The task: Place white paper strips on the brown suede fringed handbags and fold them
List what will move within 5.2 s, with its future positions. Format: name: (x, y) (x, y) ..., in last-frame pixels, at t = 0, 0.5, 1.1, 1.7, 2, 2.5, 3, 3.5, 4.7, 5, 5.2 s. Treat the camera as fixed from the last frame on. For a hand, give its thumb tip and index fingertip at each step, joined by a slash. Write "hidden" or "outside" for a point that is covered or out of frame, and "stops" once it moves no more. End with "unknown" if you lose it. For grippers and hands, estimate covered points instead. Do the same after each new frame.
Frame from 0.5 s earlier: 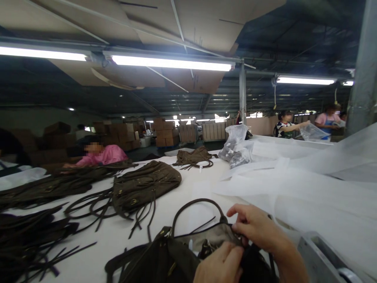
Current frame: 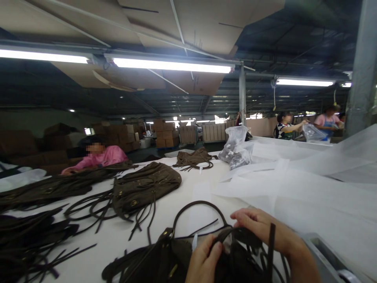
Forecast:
brown suede fringed handbag: (188, 259) (189, 261) (179, 275) (177, 277) (187, 271) (208, 260) (208, 269) (189, 272) outside outside (179, 278)
left hand: (222, 241)/(226, 242) (227, 244)/(230, 252) (236, 254)/(235, 242) (222, 234)/(226, 243) (230, 231)/(231, 235) (237, 218)/(238, 223) (198, 232)/(198, 236) (159, 259)/(162, 253) unknown

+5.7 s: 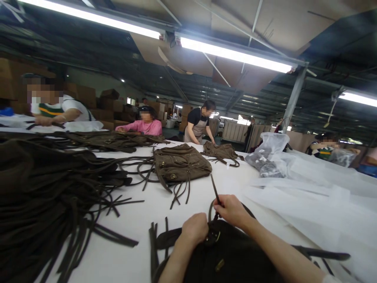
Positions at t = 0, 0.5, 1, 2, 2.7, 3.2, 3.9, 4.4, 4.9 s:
brown suede fringed handbag: (230, 255) (235, 257) (243, 257) (238, 257) (239, 263) (237, 258) (236, 259) (235, 254) (233, 250)
left hand: (207, 219)/(209, 224) (211, 214)/(212, 216) (237, 233)/(235, 231) (227, 231)/(229, 226) (224, 228)/(228, 230) (223, 227)/(227, 230) (222, 229)/(227, 230) stops
right hand: (217, 205)/(215, 208) (238, 212)/(234, 214) (266, 234)/(259, 229) (242, 219)/(233, 221) (248, 222)/(245, 223) (256, 219)/(247, 215) (258, 223)/(255, 222) (289, 238)/(271, 224) unknown

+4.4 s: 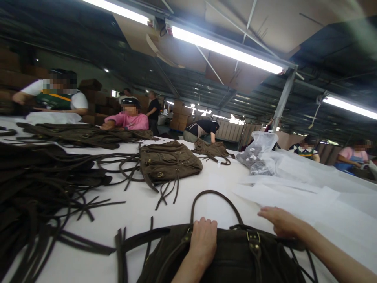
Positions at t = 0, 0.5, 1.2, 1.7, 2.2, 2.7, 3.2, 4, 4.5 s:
wide white paper sheet: (214, 210) (214, 210) (216, 214) (222, 231) (238, 250) (241, 243) (243, 235) (241, 235) (241, 238)
left hand: (210, 231)/(215, 232) (210, 232)/(216, 230) (208, 226)/(211, 228) (201, 205)/(205, 202) (229, 233)/(232, 234) (236, 235)/(235, 241) stops

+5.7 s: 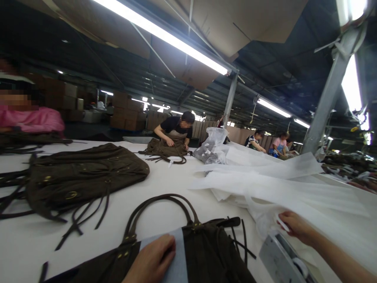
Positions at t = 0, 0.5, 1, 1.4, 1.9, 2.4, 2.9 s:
wide white paper sheet: (171, 256) (162, 266) outside stops
narrow white paper strips: (283, 224) (274, 226) (208, 258) (189, 275) (185, 276) (176, 261) (164, 229)
left hand: (172, 252)/(171, 258) (172, 253)/(171, 259) (185, 259)/(191, 248) (186, 259)/(181, 267) (187, 253)/(180, 261) (173, 241)/(174, 266) (167, 248)/(168, 267)
right hand: (277, 216)/(280, 221) (275, 233)/(274, 235) (213, 268)/(217, 269) (195, 273)/(198, 273) (236, 250)/(239, 247) (171, 270)/(176, 278) (161, 220)/(161, 226)

